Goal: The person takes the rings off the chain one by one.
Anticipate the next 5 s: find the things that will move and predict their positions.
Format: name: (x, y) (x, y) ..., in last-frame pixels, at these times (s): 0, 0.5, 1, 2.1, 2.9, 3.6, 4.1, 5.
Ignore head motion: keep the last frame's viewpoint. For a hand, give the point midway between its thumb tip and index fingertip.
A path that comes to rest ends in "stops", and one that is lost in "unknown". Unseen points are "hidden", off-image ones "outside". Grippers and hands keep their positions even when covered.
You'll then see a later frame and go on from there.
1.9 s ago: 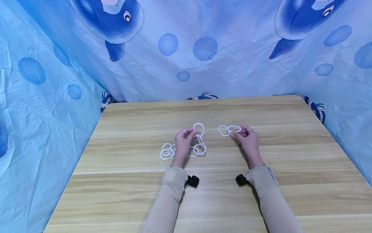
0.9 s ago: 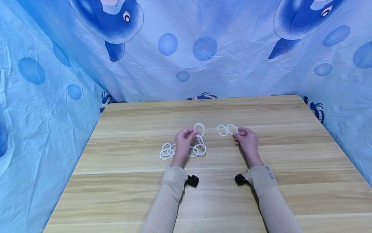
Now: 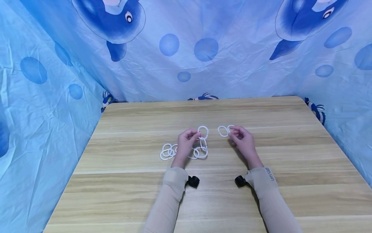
white oval plastic ring: (203, 133) (205, 135) (209, 139) (212, 143) (216, 137) (218, 134) stops
white oval plastic ring: (203, 144) (204, 146) (205, 150) (209, 154) (210, 147) (210, 144) stops
left hand: (198, 134) (200, 136) (203, 138) (210, 144) (213, 148) (212, 147) stops
right hand: (227, 132) (221, 135) (216, 137) (214, 142) (218, 137) (221, 134) stops

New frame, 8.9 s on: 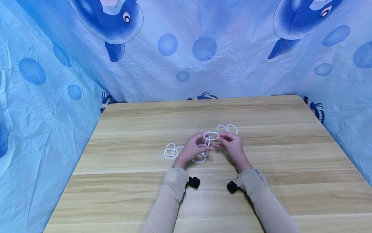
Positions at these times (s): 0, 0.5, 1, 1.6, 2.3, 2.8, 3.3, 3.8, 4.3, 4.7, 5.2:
white oval plastic ring: (211, 136) (211, 135) (212, 135) (213, 133) (219, 129) (228, 125) (240, 123) (244, 124) (244, 125) (243, 128) (241, 127)
right hand: (214, 138) (214, 137) (215, 137) (215, 136) (221, 132) (230, 127) (242, 125) (245, 125) (246, 127) (243, 129) (241, 130)

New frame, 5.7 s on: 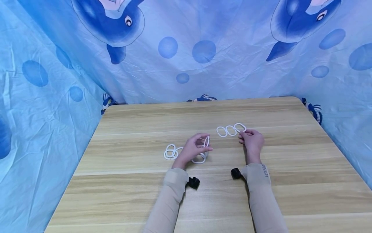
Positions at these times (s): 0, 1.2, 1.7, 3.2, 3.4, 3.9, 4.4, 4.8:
white plastic ring chain: (188, 154) (189, 154) (189, 154) (190, 150) (189, 150) (189, 149) (194, 147) (195, 145)
white oval plastic ring: (206, 142) (207, 141) (209, 142) (211, 136) (212, 136) (213, 135) (215, 133) (215, 132)
right hand: (240, 132) (215, 135) (209, 139) (214, 135) (215, 134) (216, 133) (219, 132) (219, 131)

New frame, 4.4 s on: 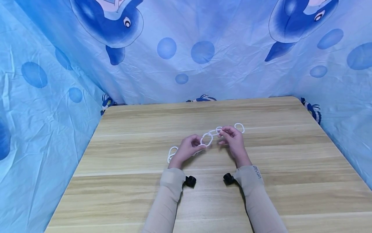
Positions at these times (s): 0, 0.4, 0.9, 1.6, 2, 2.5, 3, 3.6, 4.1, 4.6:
left hand: (202, 146) (200, 144) (200, 141) (199, 139) (198, 137) (198, 137) (198, 137) (200, 138) stops

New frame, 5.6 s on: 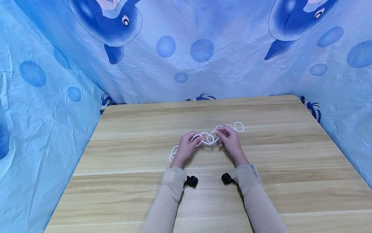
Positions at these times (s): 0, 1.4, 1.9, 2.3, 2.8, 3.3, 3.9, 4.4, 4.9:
right hand: (213, 132) (213, 134) (214, 134) (212, 135) (213, 135) (213, 134) (209, 135) (206, 138) (209, 136)

